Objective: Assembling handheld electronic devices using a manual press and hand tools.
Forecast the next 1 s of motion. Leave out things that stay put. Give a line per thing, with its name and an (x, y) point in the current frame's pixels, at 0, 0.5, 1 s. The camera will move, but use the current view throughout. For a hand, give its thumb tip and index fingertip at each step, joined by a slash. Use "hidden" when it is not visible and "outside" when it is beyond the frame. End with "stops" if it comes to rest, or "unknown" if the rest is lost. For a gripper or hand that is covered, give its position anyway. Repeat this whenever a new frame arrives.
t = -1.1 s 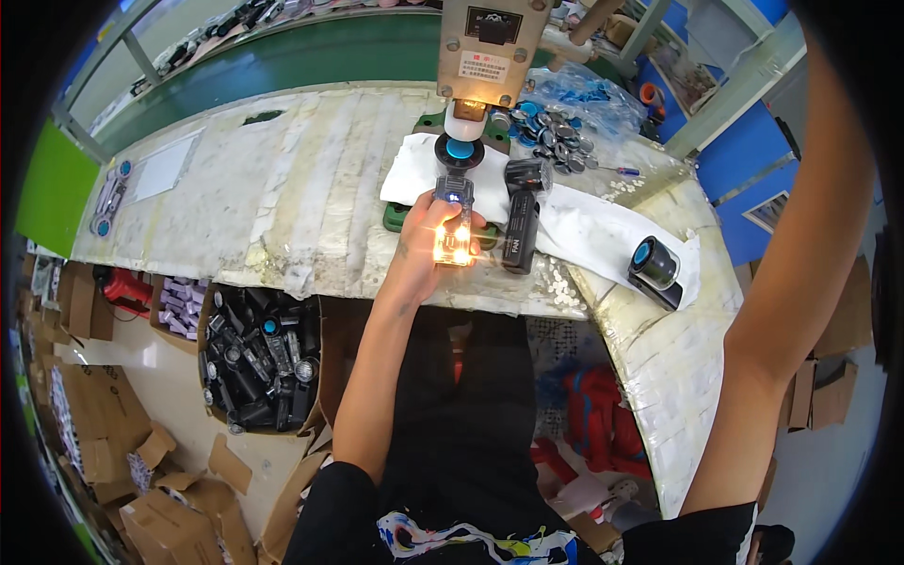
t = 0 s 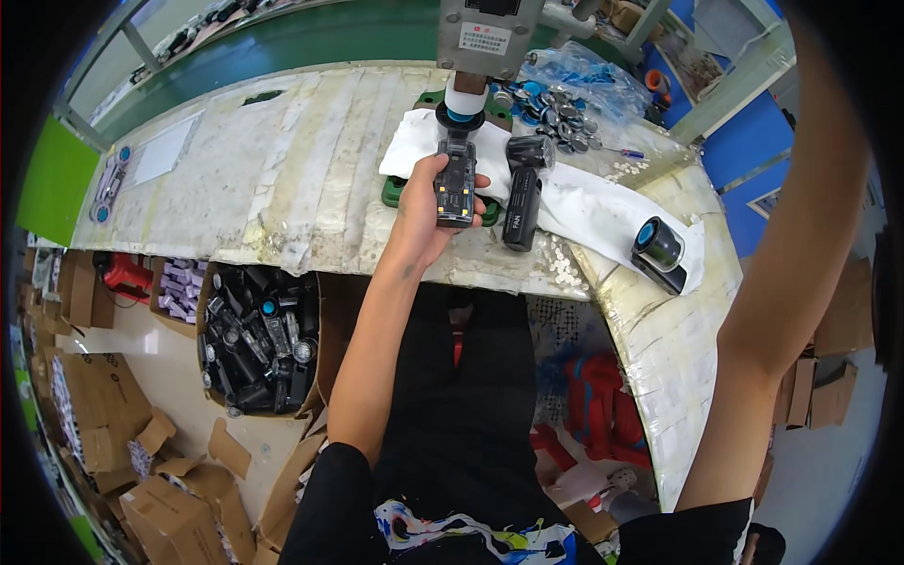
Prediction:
left hand: (450, 157)/(481, 169) (439, 145)/(465, 156) (445, 142)/(470, 155)

